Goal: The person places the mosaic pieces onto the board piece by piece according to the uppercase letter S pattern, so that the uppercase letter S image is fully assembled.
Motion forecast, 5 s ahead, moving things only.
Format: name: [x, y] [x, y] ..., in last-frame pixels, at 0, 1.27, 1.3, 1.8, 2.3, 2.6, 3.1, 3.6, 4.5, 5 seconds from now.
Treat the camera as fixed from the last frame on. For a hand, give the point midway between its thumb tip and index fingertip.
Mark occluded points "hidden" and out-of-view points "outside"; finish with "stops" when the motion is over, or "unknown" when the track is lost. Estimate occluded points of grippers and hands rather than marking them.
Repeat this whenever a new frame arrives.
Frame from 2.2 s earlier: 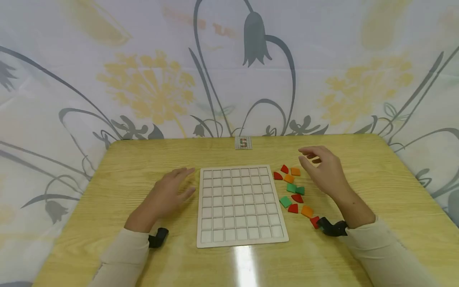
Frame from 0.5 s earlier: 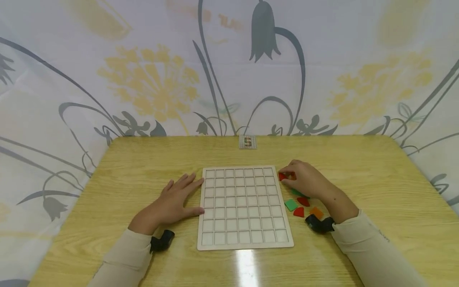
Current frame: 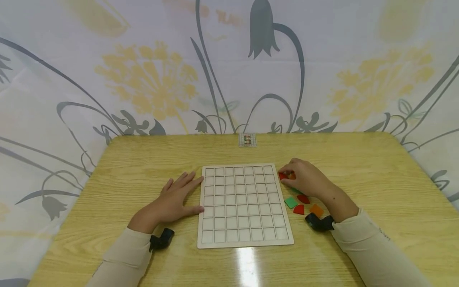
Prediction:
red quarter-circle mosaic piece: [282, 176] [285, 172] [285, 171] [276, 166] [265, 160] [260, 157] [254, 161] [251, 170] [251, 178] [250, 179]
right hand: [281, 177] [283, 174] [283, 174] [275, 169] [263, 163] [258, 159] [252, 164] [249, 172] [249, 180] [250, 179]

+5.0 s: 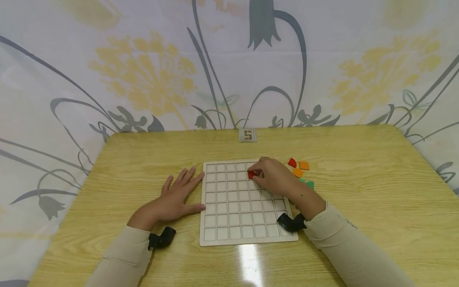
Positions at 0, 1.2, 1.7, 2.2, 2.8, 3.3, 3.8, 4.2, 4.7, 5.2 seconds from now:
orange square mosaic piece: [304, 165] [304, 165] [304, 165] [304, 165] [305, 164] [304, 166] [305, 166] [306, 165] [289, 157] [265, 157]
right hand: [252, 175] [256, 172] [283, 163] [295, 162] [299, 166] [300, 167] [300, 168] [302, 166] [286, 159] [265, 159]

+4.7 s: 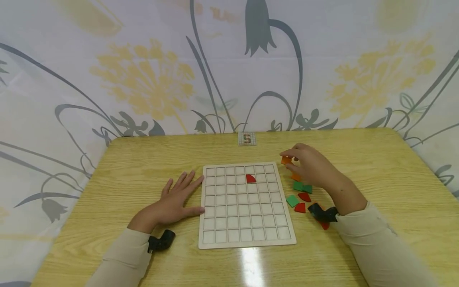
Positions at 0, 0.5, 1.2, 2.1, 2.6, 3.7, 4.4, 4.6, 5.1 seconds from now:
orange square mosaic piece: [287, 160] [264, 160] [241, 171] [241, 177] stops
right hand: [285, 162] [263, 163] [240, 173] [240, 178] [240, 180] [263, 169] [287, 165] stops

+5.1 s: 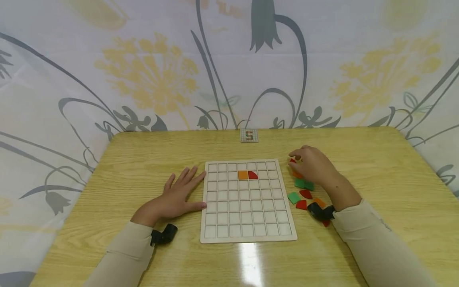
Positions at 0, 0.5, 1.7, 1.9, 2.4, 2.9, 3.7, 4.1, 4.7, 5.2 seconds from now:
red quarter-circle mosaic piece: [293, 161] [292, 163] [289, 165] [289, 164] [289, 164] [282, 161] [252, 162] [239, 163] [232, 169] [232, 173]
right hand: [290, 161] [290, 165] [286, 167] [287, 166] [286, 167] [279, 163] [251, 165] [238, 167] [231, 173] [231, 176]

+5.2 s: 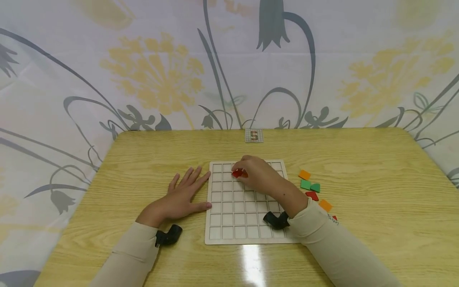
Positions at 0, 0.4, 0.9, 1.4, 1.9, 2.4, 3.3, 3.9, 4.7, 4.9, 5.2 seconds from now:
right hand: [236, 176] [237, 176] [238, 178] [238, 179] [239, 177] [239, 176] [282, 163] [308, 167] [302, 197] stops

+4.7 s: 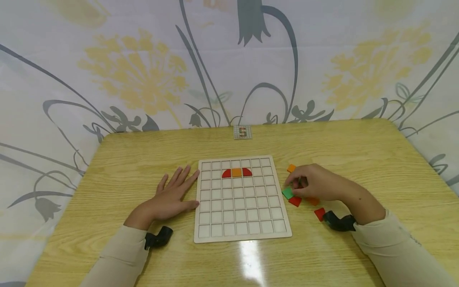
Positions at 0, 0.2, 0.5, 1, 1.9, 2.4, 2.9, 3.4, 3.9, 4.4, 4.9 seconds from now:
green square mosaic piece: [288, 192] [288, 193] [288, 192] [288, 189] [288, 187] [284, 180] [257, 172] [231, 175] [227, 182] stops
right hand: [290, 191] [290, 193] [290, 194] [291, 190] [291, 188] [285, 182] [260, 175] [233, 178] [229, 184] stops

